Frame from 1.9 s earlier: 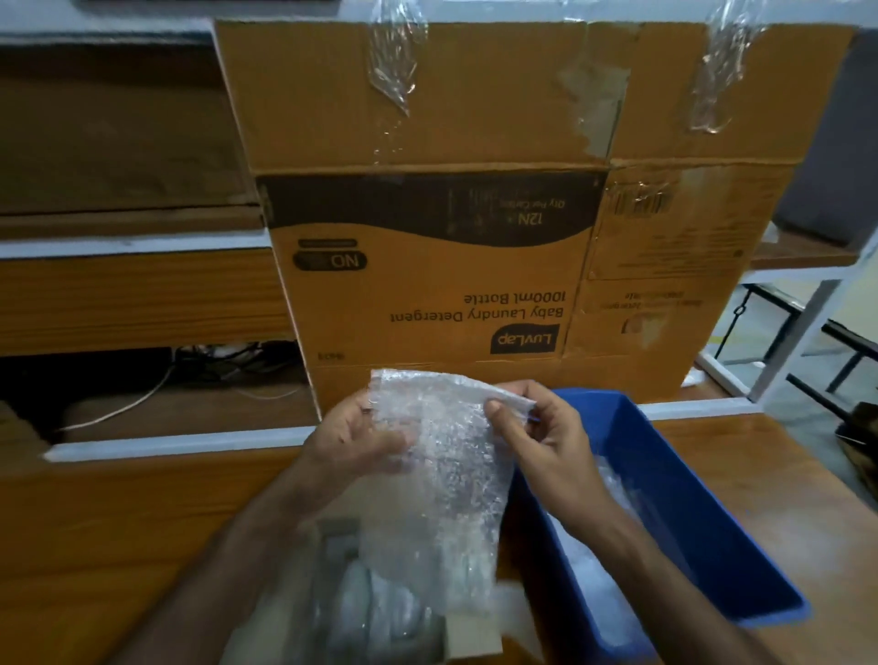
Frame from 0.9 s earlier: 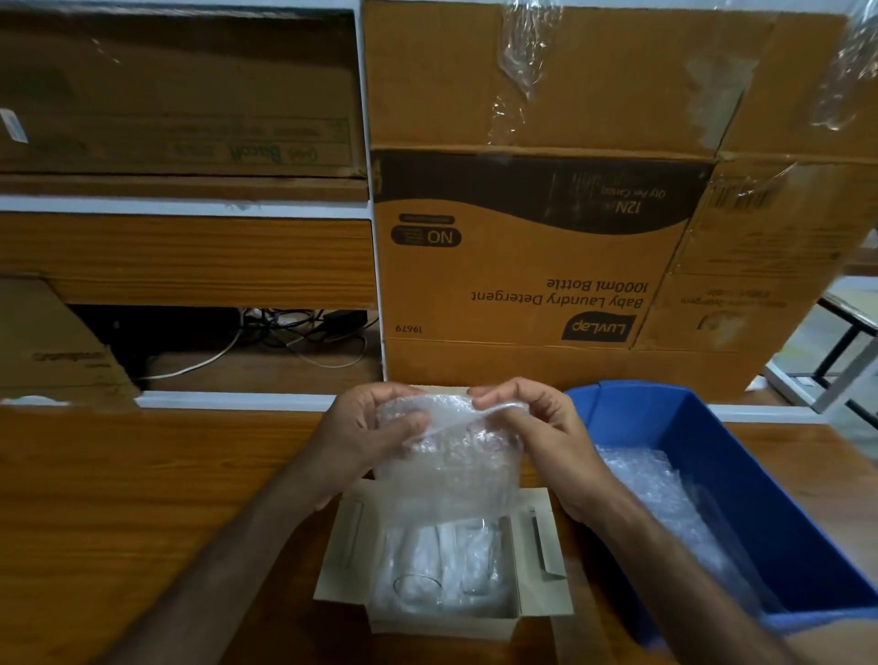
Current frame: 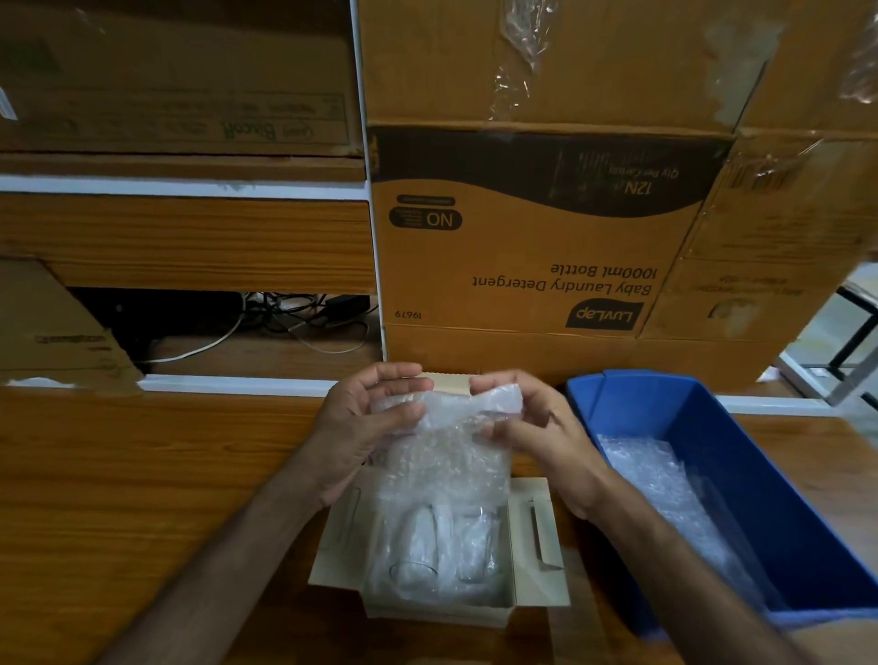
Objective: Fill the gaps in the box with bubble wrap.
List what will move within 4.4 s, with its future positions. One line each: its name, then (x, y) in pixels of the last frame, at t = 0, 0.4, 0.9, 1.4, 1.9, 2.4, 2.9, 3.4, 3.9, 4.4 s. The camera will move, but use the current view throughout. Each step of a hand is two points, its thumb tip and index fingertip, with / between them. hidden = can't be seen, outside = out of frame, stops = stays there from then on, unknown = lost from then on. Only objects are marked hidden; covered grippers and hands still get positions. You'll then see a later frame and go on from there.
clear bubble wrap sheet: (446, 441) (460, 433) (462, 417) (471, 422) (451, 437) (473, 491) (484, 522) (482, 513) (481, 527) (481, 536)
left hand: (422, 410)/(419, 373) (431, 424)/(440, 386) (426, 408)/(439, 382) (437, 413)/(447, 397) (437, 434)/(441, 419) (473, 471)/(468, 454) (495, 484)/(492, 481) (481, 523)/(489, 481) (483, 518)/(504, 498) (489, 526)/(499, 504)
right hand: (477, 422)/(476, 386) (487, 414)/(476, 398) (496, 413)/(477, 403) (494, 422)/(489, 392) (485, 452)/(473, 440) (482, 531)/(483, 516) (485, 568)/(494, 548) (485, 563)/(487, 546) (489, 562)/(497, 555) (489, 580)/(498, 581)

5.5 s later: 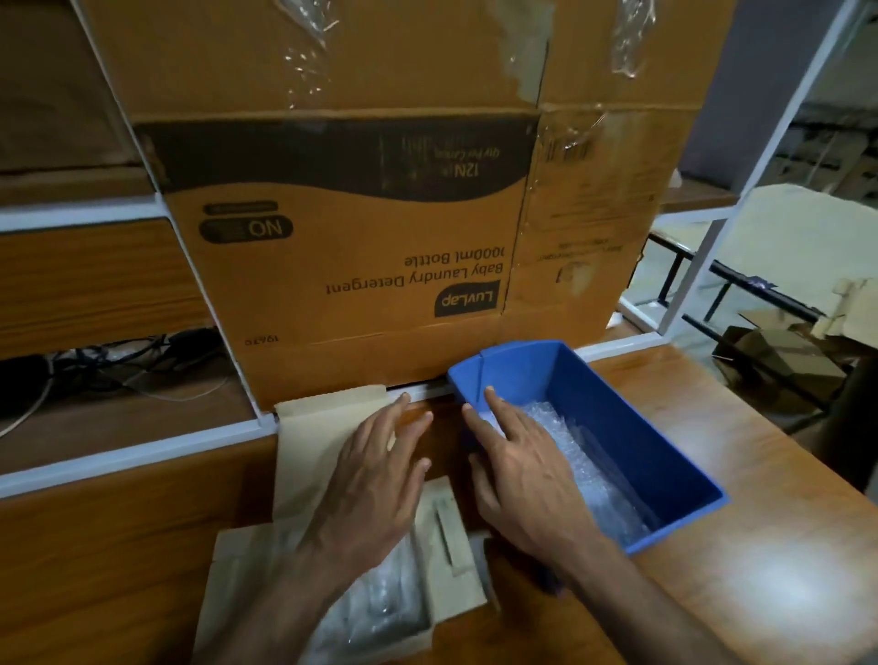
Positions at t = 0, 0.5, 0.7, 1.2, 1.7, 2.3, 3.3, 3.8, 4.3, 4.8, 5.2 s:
clear bubble wrap sheet: (583, 473) (583, 473) (583, 473) (558, 473) (568, 472) (498, 401) (275, 503) (287, 476) (304, 495) (311, 508) (303, 510)
left hand: (425, 461)/(427, 414) (514, 433)/(506, 390) (513, 439)/(504, 397) (503, 440)/(494, 404) (504, 439)/(492, 404) (424, 367)/(429, 349) (246, 469)/(265, 451) (255, 464)/(276, 443) (229, 469)/(275, 479) (283, 510)/(291, 496) (302, 520)/(288, 499)
right hand: (478, 461)/(469, 403) (549, 500)/(525, 435) (542, 501)/(514, 459) (505, 439)/(488, 407) (513, 423)/(509, 416) (511, 353)/(550, 287) (346, 420)/(338, 413) (350, 434)/(345, 429) (382, 447)/(363, 463) (370, 467)/(353, 468) (356, 493)/(357, 477)

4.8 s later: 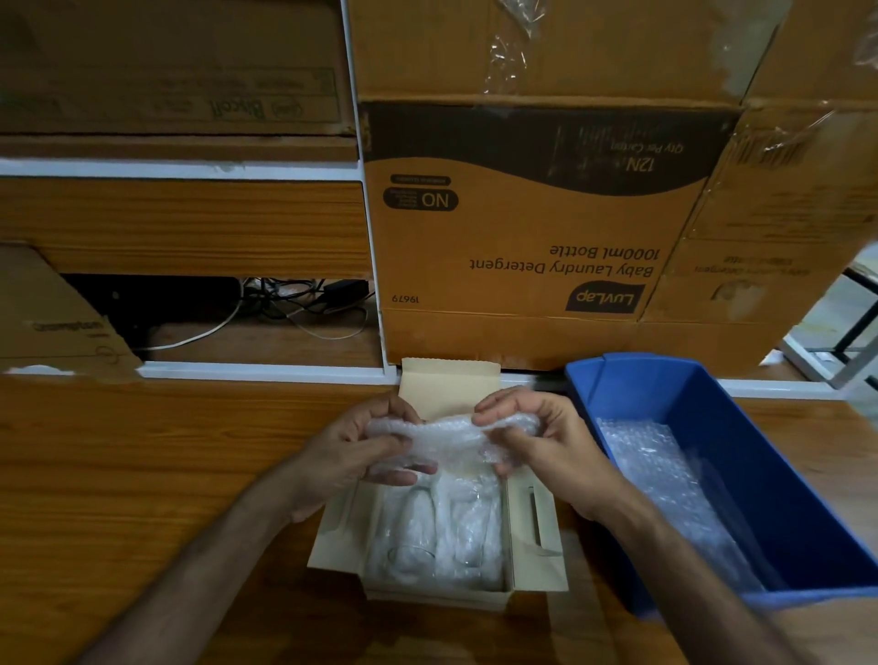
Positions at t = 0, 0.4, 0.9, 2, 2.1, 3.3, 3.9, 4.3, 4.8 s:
clear bubble wrap sheet: (450, 440) (446, 437) (423, 440) (384, 527) (383, 527) (384, 530) (381, 531) hidden hidden
left hand: (410, 443)/(417, 434) (424, 456)/(413, 436) (436, 483)/(440, 482) (398, 497)/(406, 477) (399, 495)/(408, 478) (394, 586)/(389, 508) (376, 570)/(389, 500) (380, 566)/(404, 480) (485, 470)/(500, 420)
right hand: (488, 429)/(475, 425) (474, 447)/(476, 434) (417, 463)/(424, 462) (376, 541)/(388, 517) (374, 545)/(388, 518) (418, 561)/(401, 513) (477, 555)/(437, 493) (462, 565)/(442, 486) (522, 487)/(537, 426)

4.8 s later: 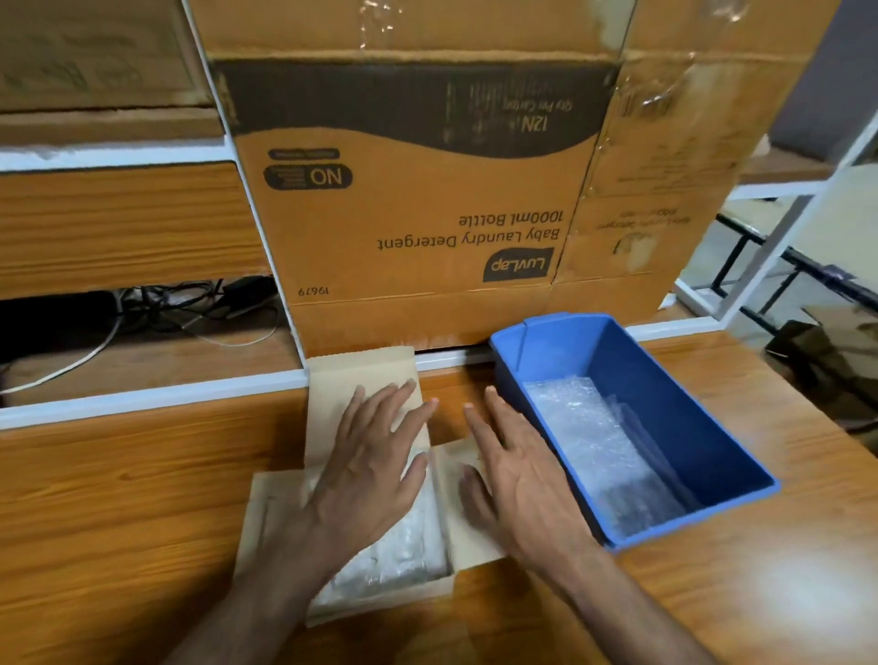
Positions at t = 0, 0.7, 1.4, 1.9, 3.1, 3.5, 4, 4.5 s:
clear bubble wrap sheet: (593, 446) (582, 434) (620, 432) (524, 343) (361, 434) (366, 445) (377, 437) (381, 483)
left hand: (426, 458)/(434, 403) (561, 407)/(568, 367) (607, 407)/(589, 350) (490, 311)/(497, 299) (305, 439)/(313, 403) (278, 426)/(321, 439) (337, 442)/(351, 433) (359, 512)/(363, 497)
right hand: (464, 467)/(471, 403) (592, 466)/(574, 438) (627, 378)/(623, 377) (564, 361)/(563, 327) (395, 406)/(390, 398) (398, 430)/(388, 421) (413, 433)/(394, 428) (409, 478)/(395, 466)

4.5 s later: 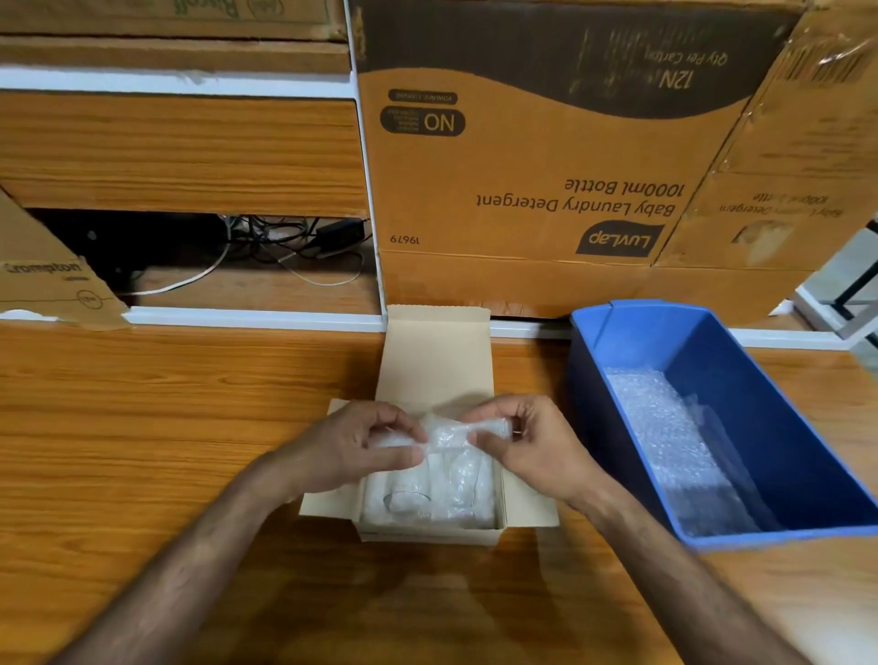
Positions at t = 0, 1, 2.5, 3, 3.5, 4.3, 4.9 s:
clear bubble wrap sheet: (442, 433) (425, 520) stops
clear bubble wrap sheet: (665, 441) (665, 441) (665, 441) (665, 441) (665, 441) (669, 428) (715, 424)
left hand: (421, 452)/(427, 441) (389, 508)/(399, 505) (427, 480)/(440, 434) (559, 376)/(556, 322) (650, 393)/(650, 347) (657, 391)/(670, 343) (660, 403)/(669, 315)
right hand: (471, 432)/(459, 418) (462, 507)/(440, 501) (481, 488)/(445, 454) (596, 393)/(610, 331) (682, 474)/(686, 408) (690, 487)/(685, 457) (726, 381)/(719, 363)

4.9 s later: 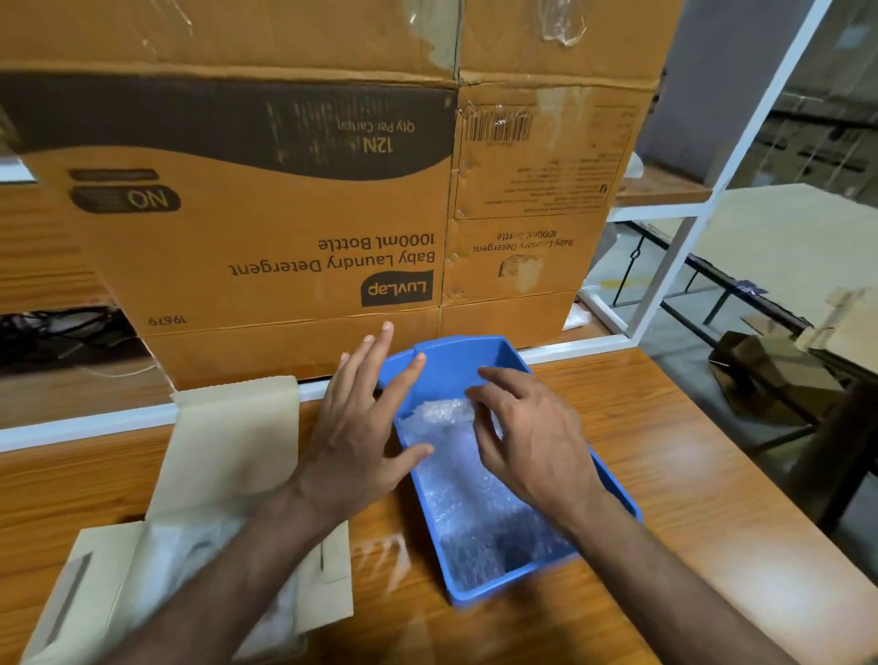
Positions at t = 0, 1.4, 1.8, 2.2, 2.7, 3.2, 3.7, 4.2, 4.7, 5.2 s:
clear bubble wrap sheet: (460, 466) (104, 477) (150, 502) (132, 487) (164, 504) (174, 499) (192, 507) (212, 521) stops
left hand: (430, 448)/(419, 359) (18, 429)/(76, 408) (99, 459)/(111, 442) (27, 442)/(123, 423) (120, 495)/(122, 467) (129, 494)/(157, 472) (157, 511)/(164, 498) (164, 548)/(165, 548) (157, 583)/(199, 549) (182, 601)/(203, 544)
right hand: (483, 414)/(476, 396) (180, 436)/(195, 428) (209, 434)/(203, 424) (196, 436)/(191, 437) (241, 453)/(209, 451) (225, 464)/(228, 430) (245, 494)/(234, 486) (275, 511)/(253, 484) (243, 591)/(249, 507) (249, 576)/(223, 507)

